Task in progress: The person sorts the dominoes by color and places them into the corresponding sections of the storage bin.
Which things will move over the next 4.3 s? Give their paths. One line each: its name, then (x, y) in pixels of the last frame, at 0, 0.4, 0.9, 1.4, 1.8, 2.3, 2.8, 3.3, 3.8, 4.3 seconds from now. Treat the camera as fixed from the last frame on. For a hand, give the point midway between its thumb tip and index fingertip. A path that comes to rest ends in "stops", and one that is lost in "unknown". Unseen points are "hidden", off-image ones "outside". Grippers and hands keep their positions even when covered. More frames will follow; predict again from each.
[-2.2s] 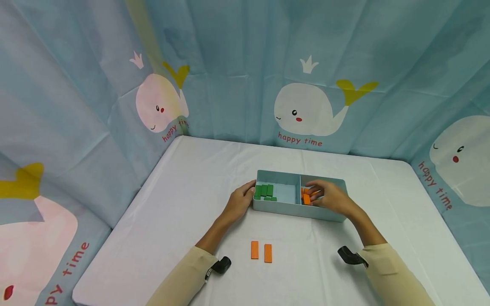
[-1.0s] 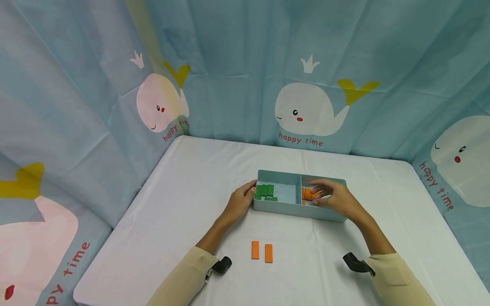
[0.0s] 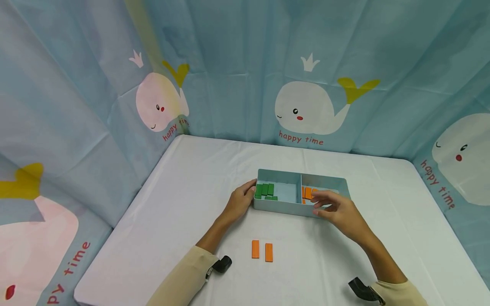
orange domino: (269, 252) (269, 252) (269, 252) (269, 252) (269, 252) (268, 253) (269, 252) (275, 245) (289, 230) (305, 214)
right hand: (309, 205) (296, 217) (278, 233) (267, 246) (262, 250) (262, 253) (262, 252) (270, 244) (285, 229) (302, 213)

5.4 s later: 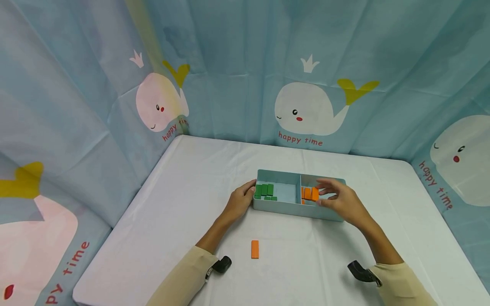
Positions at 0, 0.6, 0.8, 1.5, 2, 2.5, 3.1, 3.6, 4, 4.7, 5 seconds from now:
right hand: (314, 192) (310, 192) (309, 195) (309, 196) (312, 194) (309, 194) (298, 205) (286, 218) (272, 231) (257, 244) (253, 247)

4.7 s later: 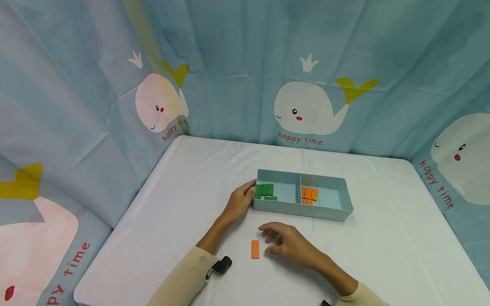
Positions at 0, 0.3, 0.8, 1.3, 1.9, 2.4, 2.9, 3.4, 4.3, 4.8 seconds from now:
orange domino: (255, 249) (255, 249) (255, 249) (255, 249) (259, 246) (272, 236) (290, 220) (308, 205) (319, 194) (318, 197)
right hand: (257, 244) (253, 247) (251, 251) (250, 251) (255, 247) (268, 236) (287, 219) (305, 205) (318, 193) (317, 195)

